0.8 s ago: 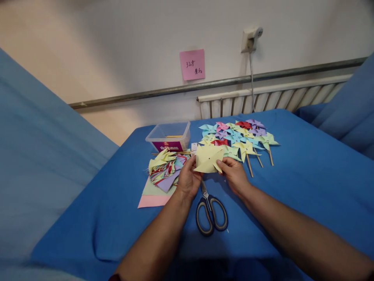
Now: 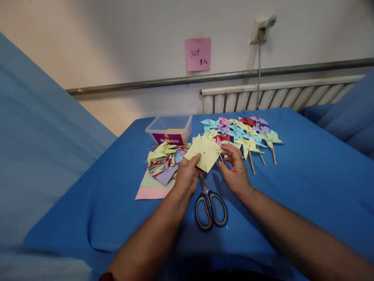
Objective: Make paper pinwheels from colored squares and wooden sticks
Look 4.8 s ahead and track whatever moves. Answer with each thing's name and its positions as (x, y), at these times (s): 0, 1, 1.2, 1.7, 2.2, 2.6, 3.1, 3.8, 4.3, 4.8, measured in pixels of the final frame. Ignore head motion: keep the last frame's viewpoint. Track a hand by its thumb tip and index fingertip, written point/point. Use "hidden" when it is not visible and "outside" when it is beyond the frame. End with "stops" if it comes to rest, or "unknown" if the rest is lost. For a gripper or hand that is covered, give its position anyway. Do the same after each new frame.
yellow paper pinwheel square: (204, 153) (207, 157) (207, 157) (207, 157) (207, 158) (207, 158) (215, 168) (217, 160) (215, 163) (204, 156)
left hand: (203, 154)/(202, 148) (213, 160)/(212, 155) (214, 161)/(213, 154) (215, 161)/(213, 154) (215, 162)/(214, 154) (214, 163)/(213, 155) (216, 173)/(218, 165) (215, 165)/(216, 163) (217, 166)/(216, 161) (205, 158)/(204, 152)
right hand: (219, 162)/(220, 150) (216, 162)/(218, 166) (216, 162)/(218, 166) (216, 163)/(218, 167) (216, 164)/(217, 167) (216, 162)/(218, 162) (213, 169)/(215, 159) (218, 158)/(221, 154) (215, 161)/(218, 156) (214, 168)/(214, 155)

